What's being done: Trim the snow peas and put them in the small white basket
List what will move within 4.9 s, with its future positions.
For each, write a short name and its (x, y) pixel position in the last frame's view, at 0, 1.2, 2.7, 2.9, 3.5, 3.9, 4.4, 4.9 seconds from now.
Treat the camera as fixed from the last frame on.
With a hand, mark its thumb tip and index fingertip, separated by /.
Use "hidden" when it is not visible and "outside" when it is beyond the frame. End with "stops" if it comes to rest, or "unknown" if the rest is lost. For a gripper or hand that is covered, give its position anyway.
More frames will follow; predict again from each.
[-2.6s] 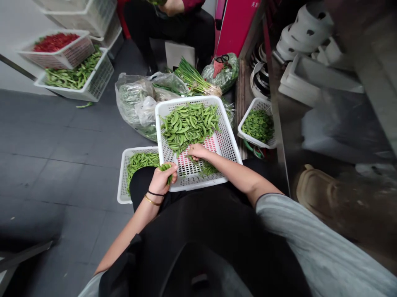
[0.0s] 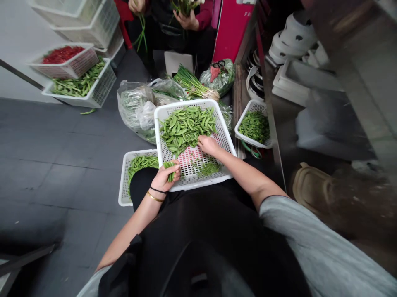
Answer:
handful of snow peas: (169, 169) (182, 187) (177, 173) (177, 175) (179, 172) (177, 180) (178, 179) (181, 179)
left hand: (181, 167)/(179, 165) (194, 192)/(191, 191) (187, 165)/(186, 167) (189, 169)/(184, 174) (189, 166)/(185, 168) (188, 177)/(186, 179) (187, 173)/(187, 175) (190, 172)/(188, 174)
right hand: (199, 143)/(199, 143) (190, 184)/(195, 186) (198, 160)/(200, 162) (200, 150)/(202, 147) (191, 177)/(195, 176) (194, 179)/(201, 185) (200, 172)/(200, 175) (192, 176)/(195, 180)

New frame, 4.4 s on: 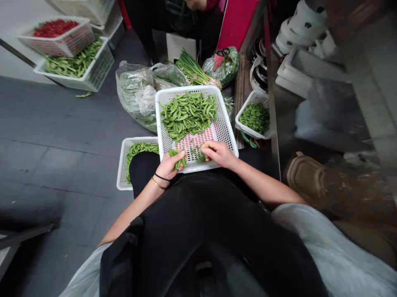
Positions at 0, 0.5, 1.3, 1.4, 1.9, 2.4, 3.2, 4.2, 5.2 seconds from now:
handful of snow peas: (177, 159) (180, 158) (170, 162) (141, 146) hidden hidden hidden hidden hidden
handful of snow peas: hidden hidden hidden hidden hidden (188, 147) (181, 146) (170, 146) (170, 144)
left hand: (187, 153)/(186, 156) (189, 151)/(187, 155) (180, 157)/(177, 152) (155, 138)/(155, 135) (126, 157)/(121, 155) (188, 140)/(190, 137) (178, 141)/(177, 142) (173, 139)/(170, 149) (177, 142)/(178, 144)
right hand: (199, 152)/(199, 156) (191, 157)/(194, 161) (190, 147)/(193, 157) (192, 145)/(195, 153) (200, 131)/(201, 131) (187, 147)/(191, 151) (204, 138)/(205, 137) (204, 138)/(204, 140) (192, 148)/(192, 148)

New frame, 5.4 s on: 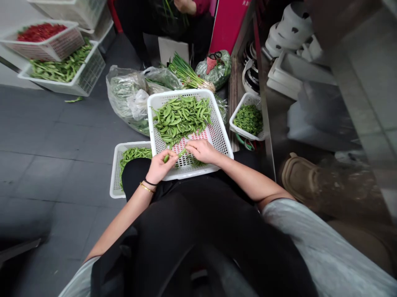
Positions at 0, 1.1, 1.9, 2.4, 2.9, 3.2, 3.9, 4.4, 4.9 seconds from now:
handful of snow peas: (167, 158) (169, 154) (177, 167) (169, 155) (166, 160) (172, 155) (175, 174) (161, 155) (164, 155)
left hand: (180, 157)/(177, 160) (181, 152)/(182, 157) (182, 163)/(186, 164) (166, 147)/(170, 150) (177, 154)/(174, 157) (184, 152)/(181, 156) (185, 168)/(190, 170) (156, 145)/(163, 149) (175, 154)/(171, 158)
right hand: (184, 149)/(187, 155) (196, 139)/(197, 142) (193, 153)/(191, 145) (189, 156)/(191, 162) (188, 139)/(189, 139) (188, 159)/(189, 158) (191, 164)/(191, 160) (190, 157)/(195, 162) (183, 138)/(187, 143)

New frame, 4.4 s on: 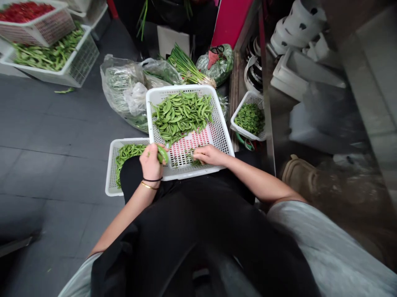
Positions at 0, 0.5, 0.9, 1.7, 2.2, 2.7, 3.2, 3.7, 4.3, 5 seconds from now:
handful of snow peas: (162, 154) (165, 154) (178, 161) (183, 176) (158, 156) (167, 157) (177, 160) (175, 159) (171, 161) (156, 158)
left hand: (156, 144)/(164, 148) (176, 154)/(172, 158) (191, 164)/(187, 165) (192, 183)/(187, 182) (160, 147)/(164, 145) (181, 154)/(179, 156) (190, 160)/(187, 161) (185, 153)/(185, 156) (182, 164)/(180, 162) (160, 148)/(161, 152)
right hand: (192, 157)/(196, 162) (184, 136)/(188, 142) (187, 177)/(190, 179) (189, 176)/(195, 179) (203, 155)/(203, 151) (190, 150)/(192, 152) (197, 158)/(193, 152) (186, 152)/(187, 153) (188, 161)/(193, 163) (196, 154)/(200, 151)

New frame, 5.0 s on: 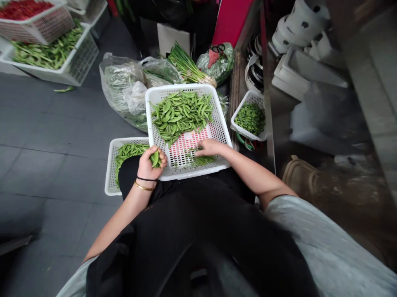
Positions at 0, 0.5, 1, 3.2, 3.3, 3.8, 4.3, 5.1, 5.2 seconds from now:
handful of snow peas: (155, 158) (170, 164) (168, 166) (158, 163) (162, 164) (163, 169) (165, 164) (177, 171) (176, 171)
left hand: (159, 148)/(160, 152) (179, 157)/(178, 158) (180, 158)/(179, 160) (170, 155)/(167, 158) (175, 156)/(170, 159) (176, 159)/(172, 162) (177, 155)/(172, 155) (186, 165)/(185, 167) (188, 166)/(185, 168)
right hand: (196, 155)/(199, 152) (196, 135)/(198, 140) (195, 139)/(199, 142) (192, 143)/(193, 144) (194, 144)/(195, 145) (202, 150)/(205, 149) (182, 162)/(188, 165) (192, 164)/(189, 157) (187, 166)/(189, 166)

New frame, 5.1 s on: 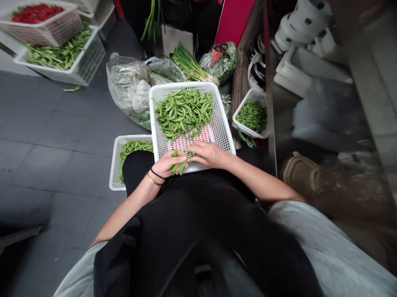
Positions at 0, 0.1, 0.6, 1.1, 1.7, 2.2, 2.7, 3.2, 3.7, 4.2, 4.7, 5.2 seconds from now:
green snow pea pod: hidden hidden hidden (190, 133) (182, 170) (186, 159) (181, 154) (162, 147) (170, 153) (172, 170) (168, 153) hidden
green snow pea pod: hidden hidden hidden hidden hidden hidden hidden hidden (184, 136) (182, 167) (176, 153) (191, 165)
right hand: (193, 156)/(190, 150) (188, 159)/(190, 159) (196, 150)/(203, 147) (193, 134)/(192, 134) (189, 154)/(190, 156) (194, 148)/(194, 152) (187, 154)/(192, 159) (202, 157)/(205, 155) (186, 141)/(191, 147) (189, 156)/(195, 161) (197, 152)/(196, 147) (186, 154)/(188, 161)

